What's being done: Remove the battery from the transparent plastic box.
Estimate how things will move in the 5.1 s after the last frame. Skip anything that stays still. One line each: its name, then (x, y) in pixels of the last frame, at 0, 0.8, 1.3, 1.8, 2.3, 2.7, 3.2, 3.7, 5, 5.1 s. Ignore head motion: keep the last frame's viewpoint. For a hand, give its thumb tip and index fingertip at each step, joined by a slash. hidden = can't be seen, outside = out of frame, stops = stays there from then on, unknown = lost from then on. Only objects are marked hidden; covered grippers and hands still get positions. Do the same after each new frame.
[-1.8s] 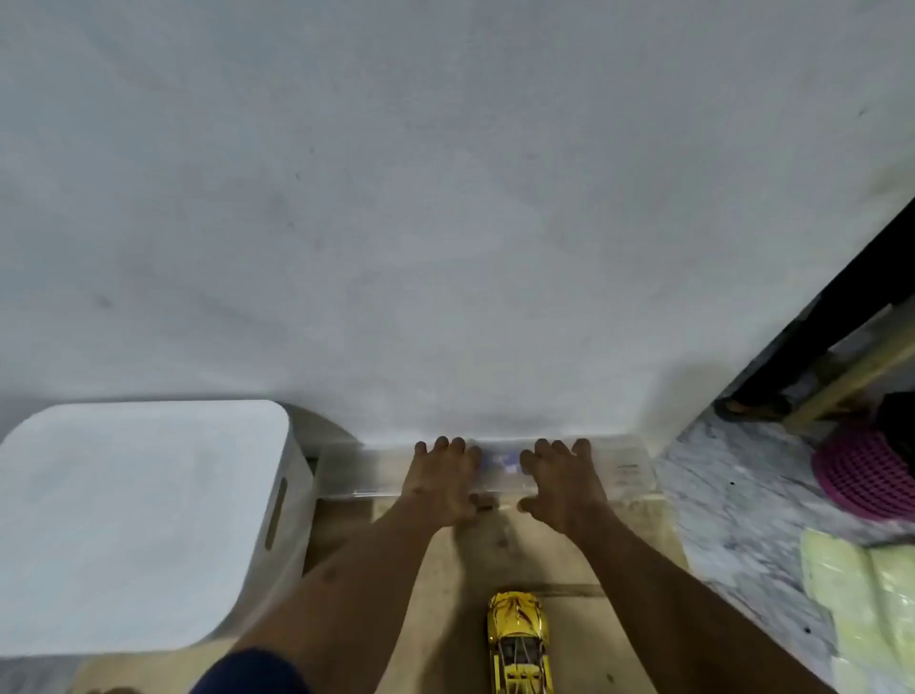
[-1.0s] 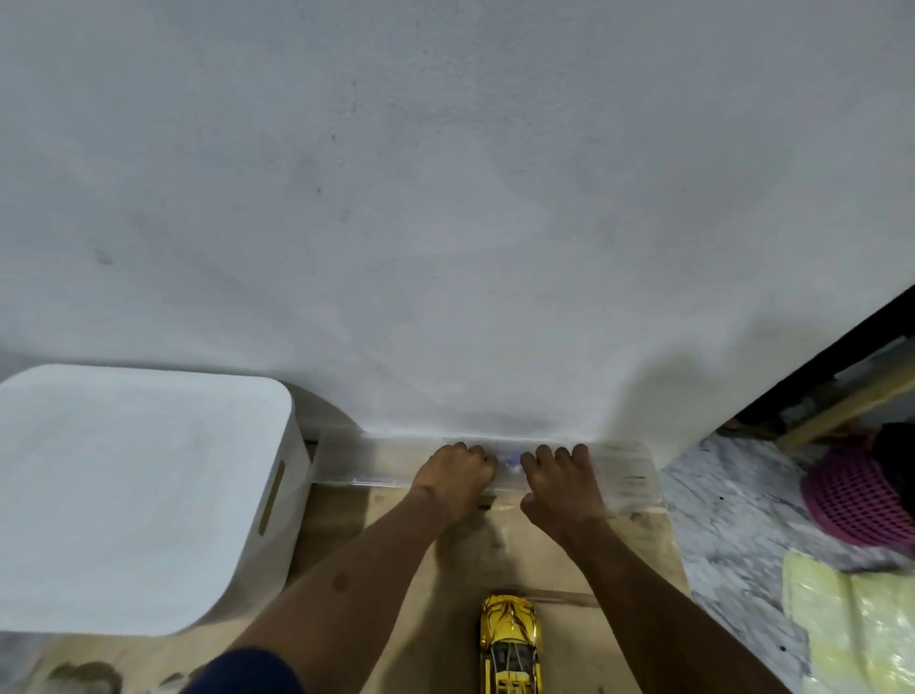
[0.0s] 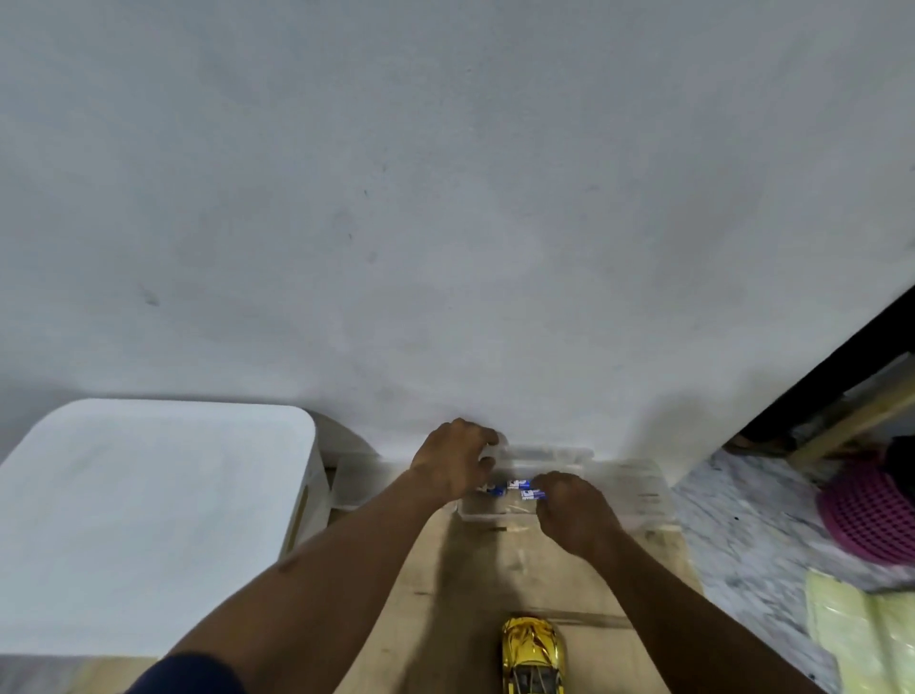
bunch of blue and white batteries: (518, 489) (513, 488) (505, 490) (500, 487) (487, 488) (509, 495) hidden hidden hidden hidden
left hand: (490, 451)/(498, 432) (486, 451)/(501, 436) (484, 455)/(498, 440) (484, 451)/(499, 439) (483, 453)/(493, 447) (479, 457)/(494, 450) (482, 492)/(494, 474) (474, 509)/(489, 487) (435, 575)/(451, 537) (438, 573)/(452, 537)
right hand: (541, 500)/(530, 484) (537, 502)/(532, 490) (520, 501)/(522, 482) (493, 489)/(503, 478) (489, 497)/(494, 483) (496, 502)/(510, 496) (558, 540)/(578, 541) (552, 520)/(551, 491) (563, 588)/(565, 569) (550, 570)/(553, 553)

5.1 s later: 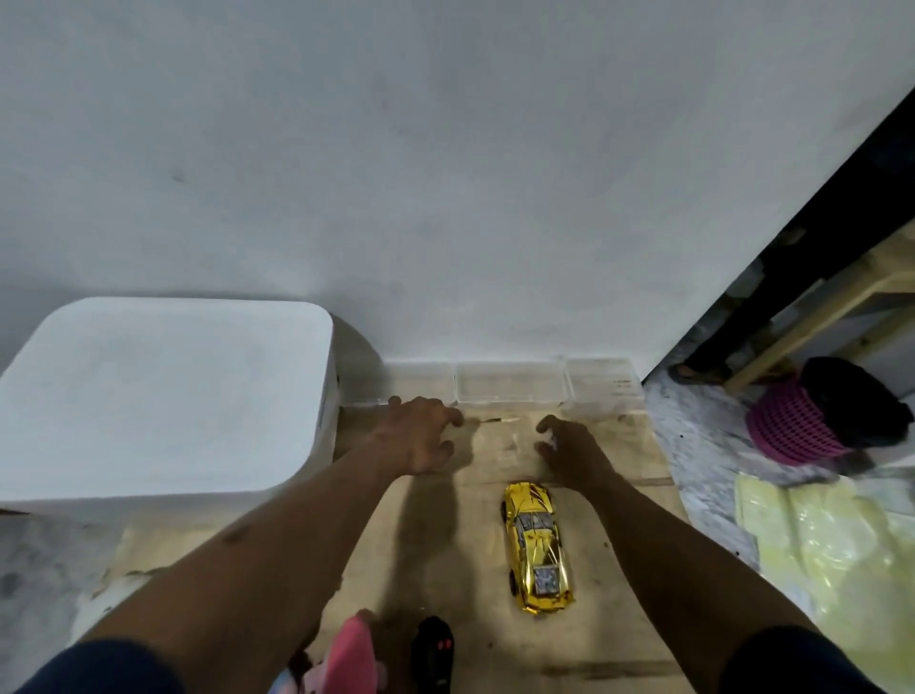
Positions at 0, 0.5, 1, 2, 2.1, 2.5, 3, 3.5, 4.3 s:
clear-handled screwdriver: hidden hidden hidden hidden hidden (375, 406) (375, 406) (379, 396) (463, 422)
left hand: (450, 443)/(459, 417) (437, 424)/(439, 397) (380, 411)/(387, 381) (378, 389)/(387, 360) (376, 382)/(385, 355) (372, 351)/(384, 336) (378, 347)/(384, 336) (371, 350)/(385, 337) (386, 421)/(395, 373)
right hand: (540, 446)/(542, 435) (541, 473)/(542, 441) (501, 421)/(503, 408) (448, 413)/(437, 381) (448, 414)/(436, 365) (444, 404)/(445, 383) (382, 407)/(390, 401) (403, 395)/(398, 395) (463, 430)/(458, 419)

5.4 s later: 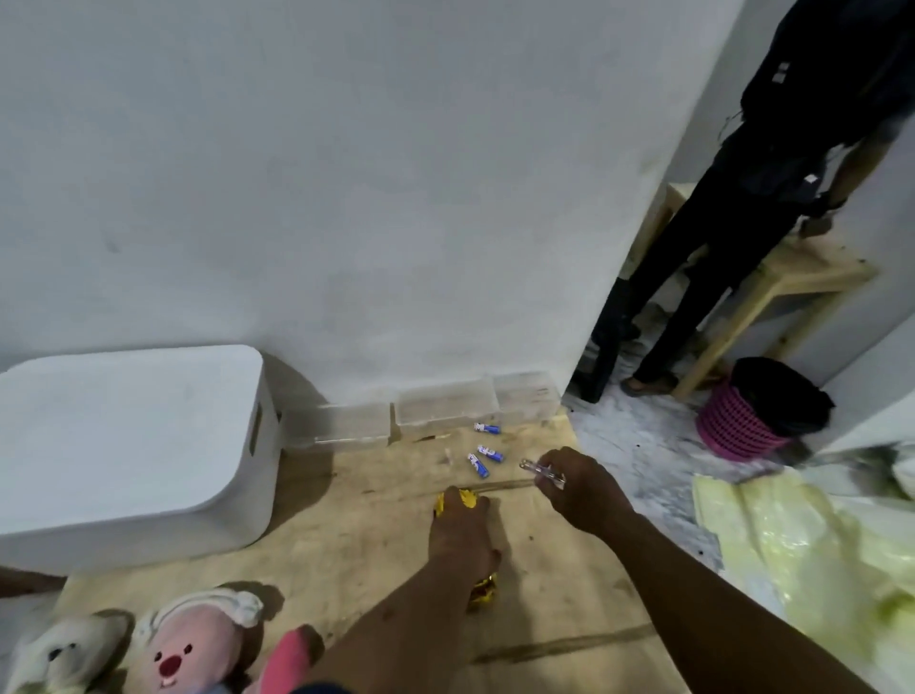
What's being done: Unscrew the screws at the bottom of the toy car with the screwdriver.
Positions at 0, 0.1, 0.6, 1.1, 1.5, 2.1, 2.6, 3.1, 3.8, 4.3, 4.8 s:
gold toy car: (469, 548) (472, 549) (415, 553) (345, 536) (327, 507) (322, 522) (335, 507) (332, 500) (317, 482) (312, 478) (304, 475)
clear-handled screwdriver: (542, 472) (541, 473) (514, 444) (439, 386) (426, 351) (393, 344) (393, 339) (387, 336) (364, 323) (348, 317) (330, 325)
black battery cover: hidden hidden hidden hidden (390, 462) (390, 464) (400, 447) (396, 442) (388, 429) (387, 424) (379, 421)
left hand: (501, 556)/(486, 500) (497, 555)/(490, 499) (456, 520)/(450, 492) (401, 427)/(428, 433) (383, 432)/(395, 404) (373, 425)/(400, 419) (372, 416)/(398, 409) (367, 411)/(395, 406) (357, 405)/(382, 397) (355, 400)/(383, 390) (345, 402)/(371, 389)
right hand: (539, 480)/(539, 471) (536, 481)/(537, 471) (507, 442)/(506, 436) (432, 348)/(436, 352) (436, 330)/(440, 311) (406, 333)/(416, 301) (411, 329)/(421, 296) (410, 328)/(405, 294) (391, 323)/(384, 276) (387, 317)/(383, 245) (367, 323)/(371, 255)

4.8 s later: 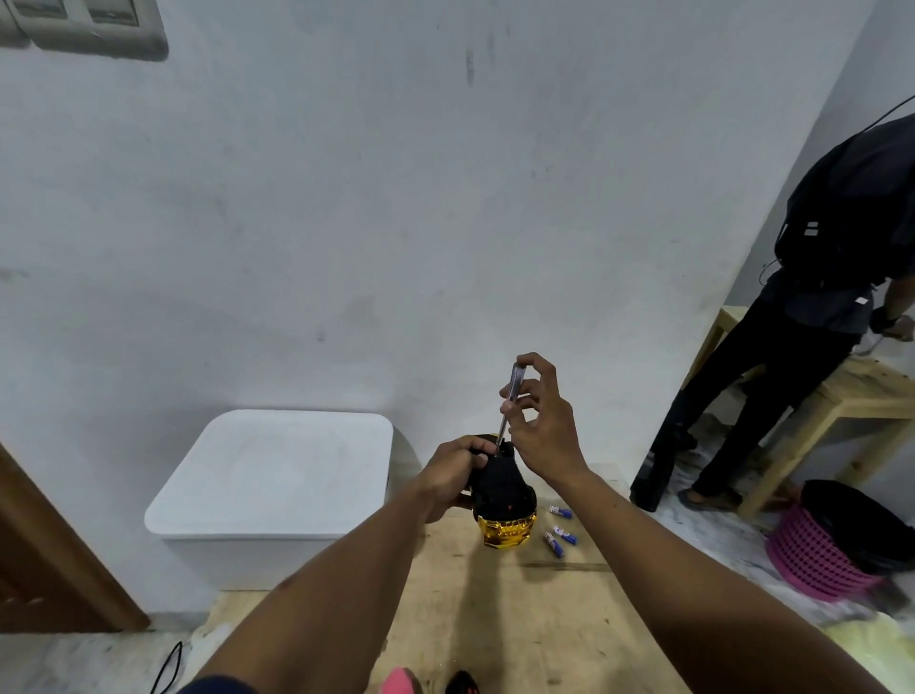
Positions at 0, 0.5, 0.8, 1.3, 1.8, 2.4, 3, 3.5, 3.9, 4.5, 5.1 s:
clear-handled screwdriver: (509, 403) (513, 403) (519, 405) (506, 401) (498, 400) (490, 396) stops
right hand: (507, 405)/(519, 360) (506, 399)/(523, 358) (515, 398)/(537, 358) (502, 403)/(515, 360) (499, 392)/(508, 362) (488, 391)/(497, 357) (489, 390)/(501, 358) (493, 391)/(494, 359) (494, 390)/(495, 363) (479, 385)/(487, 360) (478, 384)/(490, 357)

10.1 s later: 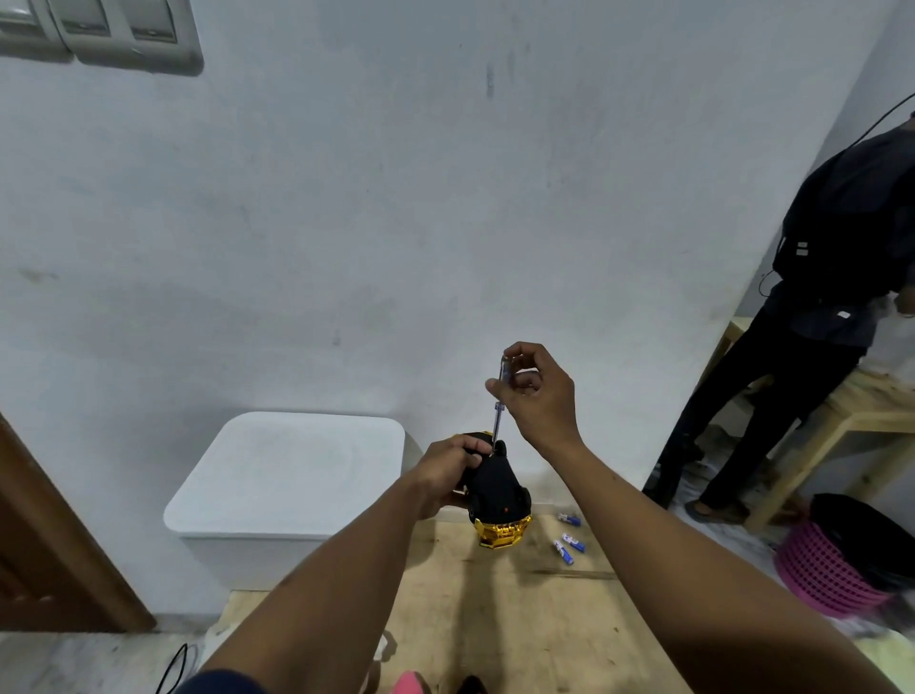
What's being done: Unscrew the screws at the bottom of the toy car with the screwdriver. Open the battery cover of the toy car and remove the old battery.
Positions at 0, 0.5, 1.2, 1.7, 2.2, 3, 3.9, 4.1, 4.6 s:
gold toy car: (497, 492) (493, 495) (482, 567) (480, 579) (487, 562) (480, 573) (488, 569) (492, 560) (496, 546)
clear-handled screwdriver: (500, 402) (502, 404) (542, 591) (546, 631) stops
black battery cover: (496, 481) (492, 482) (483, 555) (481, 564) (487, 545) (527, 533) (556, 611) stops
left hand: (471, 464)/(491, 454) (466, 470)/(487, 459) (471, 540)/(482, 518) (467, 550)/(483, 530) (462, 527)/(491, 510) (460, 551)/(478, 524) (466, 543)/(476, 521) (472, 532)/(478, 509) (479, 520)/(482, 496)
right hand: (496, 383)/(505, 359) (510, 380)/(525, 356) (533, 577)/(534, 556) (529, 604)/(535, 582) (482, 538)/(477, 523) (540, 535)/(534, 525) (505, 552)/(506, 547) (490, 539)/(492, 537) (493, 530)/(497, 526)

